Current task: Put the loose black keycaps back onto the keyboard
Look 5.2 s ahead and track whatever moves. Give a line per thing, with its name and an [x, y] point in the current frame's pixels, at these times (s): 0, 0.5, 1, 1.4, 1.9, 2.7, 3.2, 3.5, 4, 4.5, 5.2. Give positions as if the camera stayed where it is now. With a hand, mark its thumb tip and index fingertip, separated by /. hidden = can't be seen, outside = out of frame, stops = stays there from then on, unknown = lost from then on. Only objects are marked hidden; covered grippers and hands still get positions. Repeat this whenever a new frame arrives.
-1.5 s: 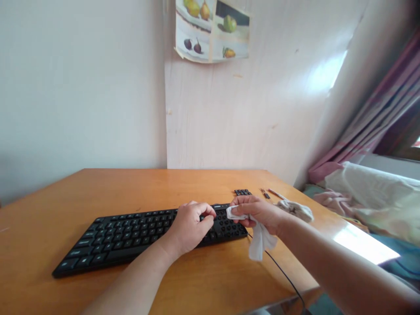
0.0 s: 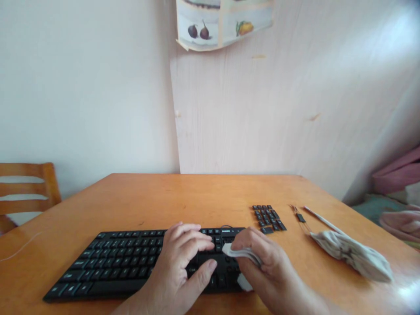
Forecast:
white cleaning wipe: [241, 257] [239, 258] [239, 267] [253, 266] [252, 272] [269, 292] [264, 291] [270, 298] [277, 273] [255, 261] [256, 256]
left hand: [209, 265]/[213, 251] [200, 260]/[197, 271] [218, 260]/[226, 253] [236, 254]/[235, 237] [224, 251]/[226, 253] [220, 248]/[227, 248] [238, 255]/[237, 265] [238, 256]/[237, 264] [220, 237]/[219, 236] [180, 204]/[181, 206] [179, 204]/[180, 207]
right hand: [242, 260]/[238, 261] [247, 263]/[233, 258] [240, 271]/[229, 269] [250, 261]/[244, 259] [245, 252]/[244, 250] [248, 253]/[247, 248] [243, 259]/[242, 255] [242, 266]/[240, 252] [251, 242]/[247, 241] [239, 242]/[235, 243] [231, 238]/[228, 241]

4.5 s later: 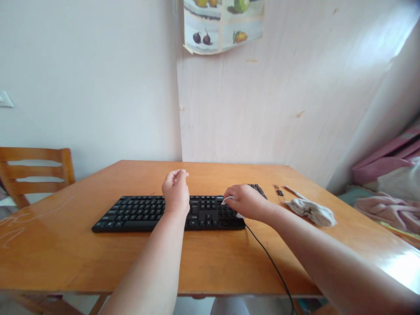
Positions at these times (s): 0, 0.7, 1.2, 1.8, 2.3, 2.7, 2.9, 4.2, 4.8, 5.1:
white cleaning wipe: [239, 214] [241, 212] [242, 210] [246, 216] [248, 218] [252, 225] [249, 224] [238, 210] [243, 208] [243, 211]
left hand: [185, 172]/[185, 175] [184, 173]/[185, 176] [185, 174]/[186, 176] [185, 173]/[186, 176] [186, 174]/[187, 177] [186, 174]/[188, 176] [186, 174]/[188, 176] [216, 181]/[220, 188] [220, 183]/[220, 189] [220, 185]/[219, 188]
right hand: [228, 201]/[226, 204] [223, 201]/[221, 205] [222, 202]/[223, 203] [222, 207]/[223, 207] [222, 213]/[223, 212] [224, 220]/[225, 220] [225, 217]/[225, 219] [226, 188]/[229, 190] [228, 179]/[224, 193] [225, 189]/[227, 191]

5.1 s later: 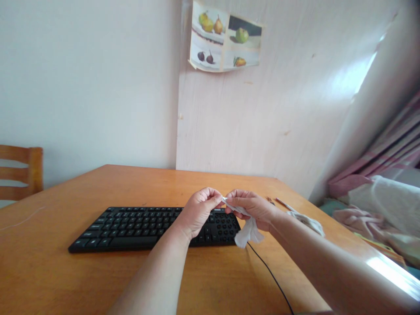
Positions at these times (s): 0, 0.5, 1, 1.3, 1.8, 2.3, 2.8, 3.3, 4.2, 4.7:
white cleaning wipe: [247, 225] [253, 222] [222, 210] [219, 211] [222, 213] [225, 212] [229, 212] [224, 210] [232, 211] [218, 210]
left hand: [224, 197]/[221, 201] [219, 196]/[217, 200] [210, 193]/[209, 198] [209, 193]/[209, 198] [207, 193]/[207, 197] stops
right hand: [228, 201]/[228, 204] [231, 205]/[231, 204] [226, 207]/[221, 209] [223, 209]/[219, 210] [225, 210]/[223, 211] [219, 210]/[217, 211] [232, 210]/[229, 210] [228, 210]/[226, 210] [235, 209]/[233, 210] [220, 209]/[218, 210]

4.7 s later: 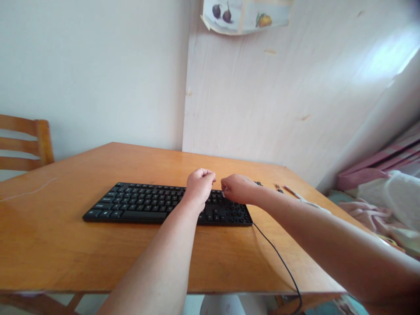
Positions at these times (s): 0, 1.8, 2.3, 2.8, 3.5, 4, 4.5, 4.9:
white cleaning wipe: [224, 192] [255, 213] [255, 213] [255, 211] [250, 207] [250, 205] stops
left hand: [214, 176]/[214, 179] [237, 187]/[233, 196] [235, 182]/[234, 193] [235, 184]/[232, 187] [218, 172]/[224, 178] [215, 168]/[222, 177] [235, 182]/[235, 190] [229, 180]/[230, 186]
right hand: [227, 192]/[224, 192] [238, 191]/[240, 195] unknown

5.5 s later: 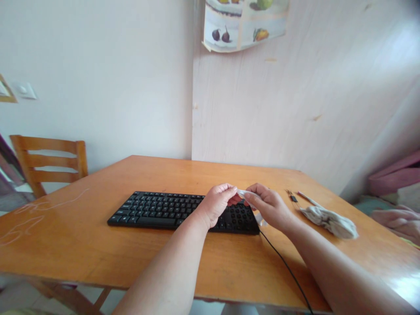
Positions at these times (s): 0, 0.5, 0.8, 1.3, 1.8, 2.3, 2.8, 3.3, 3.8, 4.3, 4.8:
white cleaning wipe: [252, 203] [253, 202] [252, 198] [252, 200] [252, 200] [257, 208] [252, 203] [252, 196] [261, 211] [264, 218] [271, 217]
left hand: [238, 188]/[239, 195] [241, 191]/[240, 194] [239, 191]/[239, 192] [245, 196]/[243, 194] [245, 197]/[243, 195] [246, 199]/[245, 198] [245, 198]/[244, 198] [243, 196]/[242, 196] [243, 198]/[242, 195] [246, 195]/[244, 197] [236, 192]/[235, 195]

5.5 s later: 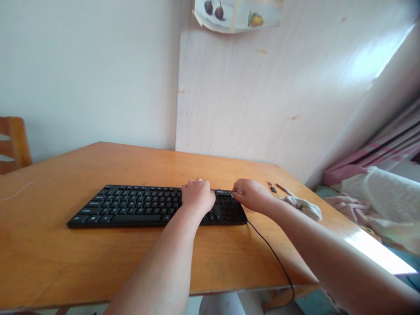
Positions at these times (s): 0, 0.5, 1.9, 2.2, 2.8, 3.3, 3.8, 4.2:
white cleaning wipe: [238, 192] [235, 195] [272, 216] [260, 208] [263, 215] [270, 228] [275, 231] [266, 216]
left hand: [209, 192]/[209, 192] [211, 192]/[209, 193] [211, 192]/[210, 192] [211, 191]/[210, 193] [212, 192]/[211, 193] [211, 192]/[210, 193] [210, 192]/[210, 194] [226, 185]/[230, 189]
right hand: [236, 194]/[235, 196] [236, 198]/[235, 199] [243, 202]/[244, 204] [239, 195]/[237, 195] [239, 201]/[237, 201] [244, 212]/[242, 216] [245, 212]/[245, 215] [247, 191]/[247, 194]

